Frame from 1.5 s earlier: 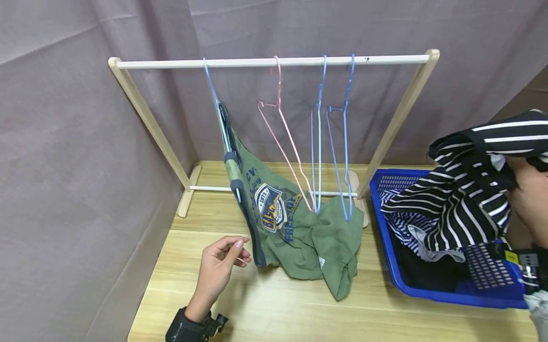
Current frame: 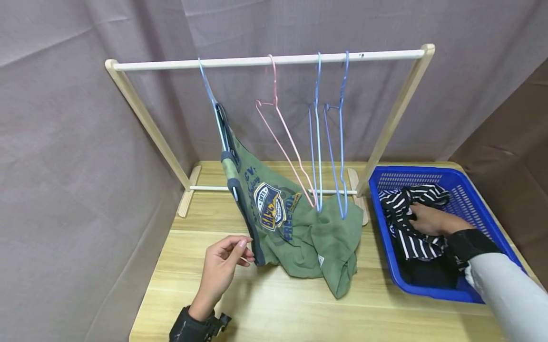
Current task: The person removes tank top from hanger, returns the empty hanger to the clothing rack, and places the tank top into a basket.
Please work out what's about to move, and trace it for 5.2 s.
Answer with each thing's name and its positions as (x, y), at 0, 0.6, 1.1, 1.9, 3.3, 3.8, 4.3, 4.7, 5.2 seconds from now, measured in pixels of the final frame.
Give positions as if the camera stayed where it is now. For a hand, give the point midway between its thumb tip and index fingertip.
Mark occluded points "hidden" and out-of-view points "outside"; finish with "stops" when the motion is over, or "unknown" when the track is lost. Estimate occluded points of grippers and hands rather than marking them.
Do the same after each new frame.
left hand: (258, 240) (258, 241) (253, 238) (253, 235) (220, 159) (232, 128) (232, 128) (232, 127) (233, 122)
right hand: (413, 215) (414, 214) (419, 207) (352, 221) (336, 235) (339, 237) (339, 239) (340, 239) (339, 243)

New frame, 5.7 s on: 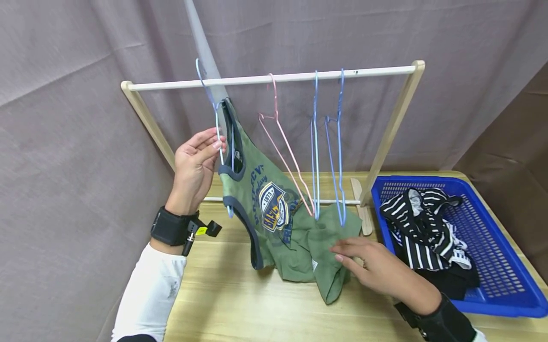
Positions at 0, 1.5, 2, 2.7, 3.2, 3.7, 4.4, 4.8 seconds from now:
green tank top: (284, 219) (282, 233) (281, 233) (284, 222) (286, 220) (287, 220) (289, 228) (291, 229)
light blue hanger: (219, 138) (218, 196) (222, 198) (223, 197) (227, 197) (227, 197) (227, 200) (226, 203)
left hand: (230, 137) (231, 202) (235, 203) (244, 205) (247, 205) (246, 201) (238, 195) (235, 193)
right hand: (341, 253) (331, 253) (316, 252) (267, 237) (272, 236) (277, 239) (288, 252) (294, 255)

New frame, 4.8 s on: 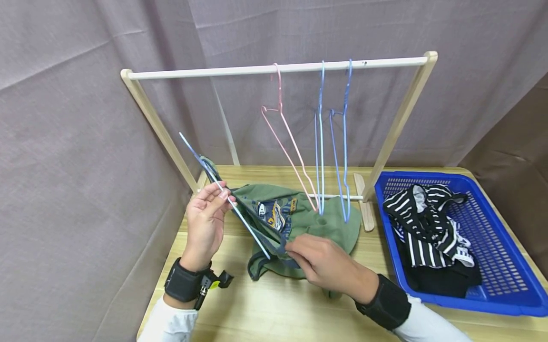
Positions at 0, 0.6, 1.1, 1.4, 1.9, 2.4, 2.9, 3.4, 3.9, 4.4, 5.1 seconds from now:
green tank top: (293, 224) (287, 221) (286, 223) (285, 221) (279, 246) (278, 241) (278, 241) (284, 240) (288, 238) (292, 234) (293, 236)
light blue hanger: (228, 198) (228, 216) (231, 218) (232, 220) (230, 227) (229, 238) (229, 238) (228, 242) (228, 244) (224, 235) (218, 230)
left hand: (237, 188) (240, 215) (241, 221) (242, 225) (239, 233) (237, 247) (237, 249) (235, 251) (231, 254) (225, 247) (226, 234)
right hand: (296, 250) (290, 245) (291, 247) (287, 238) (261, 197) (251, 183) (253, 183) (263, 177) (279, 172) (299, 180) (308, 228)

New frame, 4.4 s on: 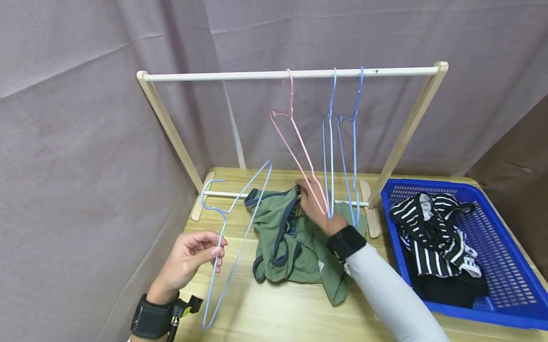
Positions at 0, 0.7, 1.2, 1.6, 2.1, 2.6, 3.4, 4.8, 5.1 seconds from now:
light blue hanger: (233, 236) (226, 231) (229, 230) (231, 228) (232, 199) (228, 152) (226, 147) (234, 145) (234, 145)
left hand: (233, 248) (234, 235) (238, 233) (240, 230) (242, 203) (238, 148) (239, 135) (244, 226) (245, 229)
right hand: (306, 184) (313, 232) (315, 236) (316, 240) (315, 239) (313, 242) stops

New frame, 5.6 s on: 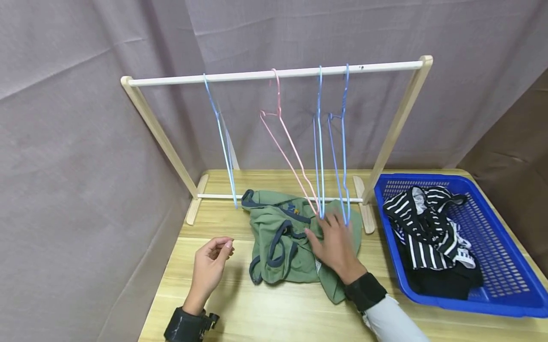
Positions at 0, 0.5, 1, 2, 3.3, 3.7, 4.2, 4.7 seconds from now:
green tank top: (296, 239) (295, 239) (292, 238) (288, 236) (287, 237) (288, 237) (295, 241) (307, 235)
left hand: (242, 240) (248, 244) (247, 247) (249, 248) (255, 245) (260, 244) (259, 243) (256, 240)
right hand: (319, 223) (318, 211) (287, 227) (298, 233) (306, 234) (307, 234) (309, 228) (324, 217)

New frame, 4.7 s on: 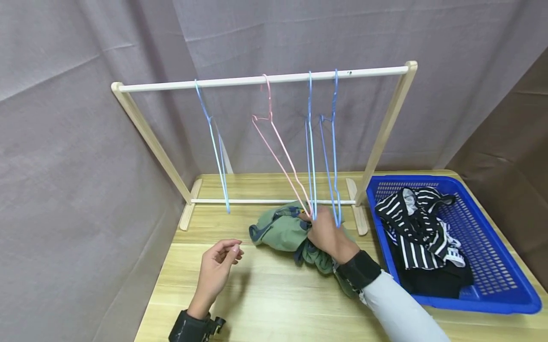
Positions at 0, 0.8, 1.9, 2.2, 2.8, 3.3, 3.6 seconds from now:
green tank top: (301, 237) (334, 218) (417, 205) (425, 207) (445, 205) (437, 214) (428, 216)
right hand: (317, 219) (343, 201) (446, 192) (461, 193) (486, 190) (464, 198) (446, 201)

